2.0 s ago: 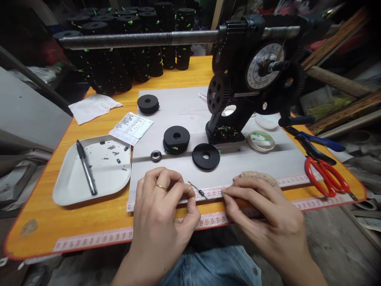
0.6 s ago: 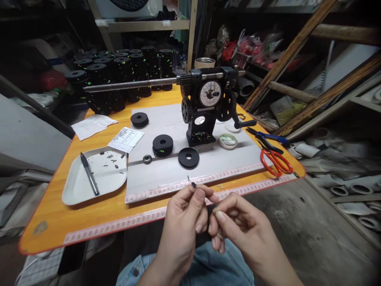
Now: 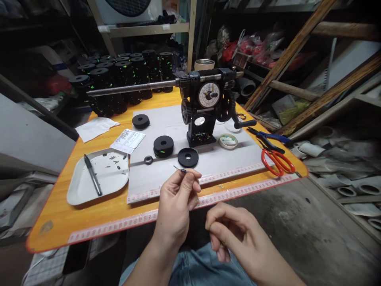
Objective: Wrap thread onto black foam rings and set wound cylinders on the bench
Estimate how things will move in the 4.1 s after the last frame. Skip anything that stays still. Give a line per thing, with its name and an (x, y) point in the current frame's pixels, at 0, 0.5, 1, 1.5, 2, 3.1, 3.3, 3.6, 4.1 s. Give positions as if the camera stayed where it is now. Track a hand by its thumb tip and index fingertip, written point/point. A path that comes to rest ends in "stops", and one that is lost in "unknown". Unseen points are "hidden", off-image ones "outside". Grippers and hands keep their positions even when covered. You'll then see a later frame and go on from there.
thin thread with small black weight: (183, 171) (186, 173) (183, 168) (182, 166) (186, 169) (195, 179) (194, 176) (195, 177) (188, 169)
left hand: (195, 170)/(200, 176) (199, 171)/(203, 179) (194, 166)/(201, 174) (192, 165)/(202, 172) (193, 169)/(213, 169) (189, 179)/(195, 182) (187, 180)/(195, 178) (190, 173)/(192, 165) (183, 164)/(188, 165)
right hand: (206, 221)/(209, 234) (220, 221)/(216, 231) (217, 215)/(213, 225) (225, 200)/(216, 196) (203, 181)/(196, 182) (202, 176)/(199, 179) (201, 174)/(198, 176) (198, 162)/(194, 164) (202, 162)/(197, 164)

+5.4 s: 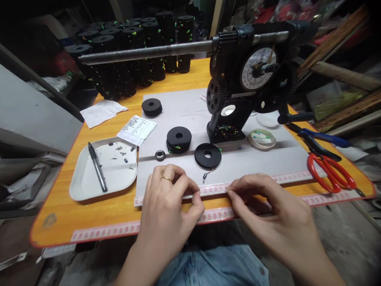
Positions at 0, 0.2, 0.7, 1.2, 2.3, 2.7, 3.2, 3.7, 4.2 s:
red-handled scissors: (329, 172) (329, 172) (329, 172) (329, 172) (329, 172) (329, 172) (334, 171) (326, 217) outside
thin thread with small black weight: (205, 176) (205, 176) (205, 176) (205, 176) (221, 189) (235, 201) (228, 198) (221, 198) (215, 202)
left hand: (191, 191)/(196, 193) (190, 190)/(195, 193) (190, 191)/(195, 195) (188, 191)/(194, 195) (235, 222)/(234, 212) (265, 221)/(251, 222) (252, 213)/(241, 213) (232, 206)/(235, 212) (227, 210)/(232, 219)
right hand: (235, 194)/(235, 193) (235, 193)/(233, 192) (234, 194)/(231, 191) (234, 194)/(231, 191) (251, 228)/(253, 233) (276, 247)/(280, 260) (347, 173)/(342, 163) unknown

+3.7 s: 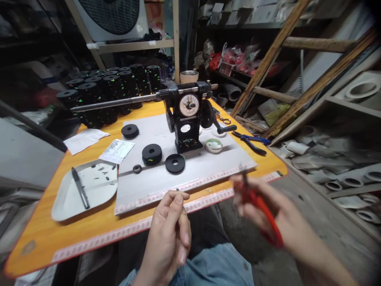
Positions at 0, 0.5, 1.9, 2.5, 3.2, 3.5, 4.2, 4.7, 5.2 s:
red-handled scissors: (247, 192) (222, 255) (264, 156) (255, 167) stops
thin thread with small black weight: (177, 190) (174, 193) (180, 210) (171, 231) (177, 228) (176, 216) (179, 213) (177, 217) (175, 244)
left hand: (183, 193)/(189, 199) (179, 196)/(187, 204) (188, 219)/(191, 231) (174, 249)/(179, 244) (171, 234)/(184, 253) (175, 251)/(189, 285) (169, 241)/(184, 268) (176, 233)/(174, 207) (177, 232)/(191, 256)

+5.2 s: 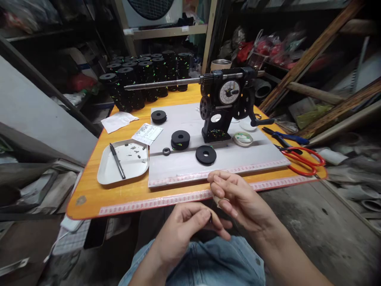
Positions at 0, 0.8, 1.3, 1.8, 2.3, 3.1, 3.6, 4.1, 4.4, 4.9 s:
thin thread with small black weight: (211, 217) (207, 228) (207, 197) (212, 198) (207, 219) (204, 217) (205, 217) (197, 221) (203, 213) (209, 213)
left hand: (212, 208)/(225, 230) (205, 216)/(218, 241) (205, 194)/(218, 190) (215, 194)/(216, 207) (208, 212)/(214, 226) (202, 216)/(207, 232) (201, 218)/(206, 235) (193, 210)/(211, 209) (203, 208)/(208, 194) (214, 203)/(209, 215)
right hand: (214, 177)/(210, 181) (216, 174)/(212, 179) (213, 184)/(205, 189) (220, 171)/(215, 175) (222, 166)/(218, 169) (224, 167)/(220, 171) (225, 168)/(221, 170) (224, 168)/(221, 173) (219, 172)/(214, 179) (215, 172)/(212, 179)

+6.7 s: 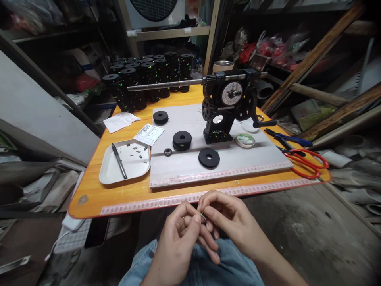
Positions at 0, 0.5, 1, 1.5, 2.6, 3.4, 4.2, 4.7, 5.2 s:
black foam ring spool: (209, 157) (209, 157) (218, 161) (224, 168) (218, 221) (238, 267) (254, 271) (242, 247) (207, 193)
thin thread with small black weight: (202, 218) (207, 216) hidden hidden (245, 237) (253, 257) (247, 235) (233, 223) hidden
left hand: (205, 211)/(204, 226) (204, 216)/(209, 220) (212, 168)/(214, 162) (226, 178)/(218, 175) (222, 229)/(212, 228) (202, 230)/(227, 225) (209, 248)/(232, 255) (217, 241)/(246, 243) (197, 203)/(214, 187)
right hand: (202, 208)/(201, 213) (212, 215)/(211, 220) (236, 213)/(225, 218) (264, 268)/(250, 282) (289, 274)/outside (253, 247)/(247, 250) (278, 260)/(283, 275) (259, 246)/(251, 249) (258, 178)/(252, 170)

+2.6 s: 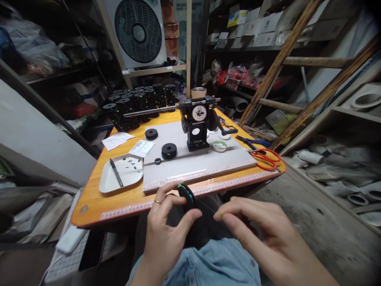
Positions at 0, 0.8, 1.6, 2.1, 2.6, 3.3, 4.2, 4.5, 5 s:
black foam ring spool: (187, 197) (190, 211) (198, 211) (193, 202) (182, 184) (178, 179) (172, 179) stops
thin thread with small black weight: (206, 207) (208, 216) (204, 202) (197, 197) hidden hidden hidden hidden hidden
left hand: (194, 208)/(188, 208) (175, 201)/(194, 200) (186, 222)/(197, 220) (192, 218)/(195, 198) (180, 196)/(187, 178) (179, 190)/(178, 171) (179, 191)/(172, 169) (180, 192)/(173, 169) (181, 195)/(175, 171)
right hand: (223, 217)/(219, 228) (210, 212)/(207, 214) (219, 211)/(210, 208) (214, 210)/(202, 205) (220, 170)/(214, 164) (206, 151)/(205, 153) (184, 175)/(183, 170) (188, 178)/(185, 174) (188, 174)/(186, 173)

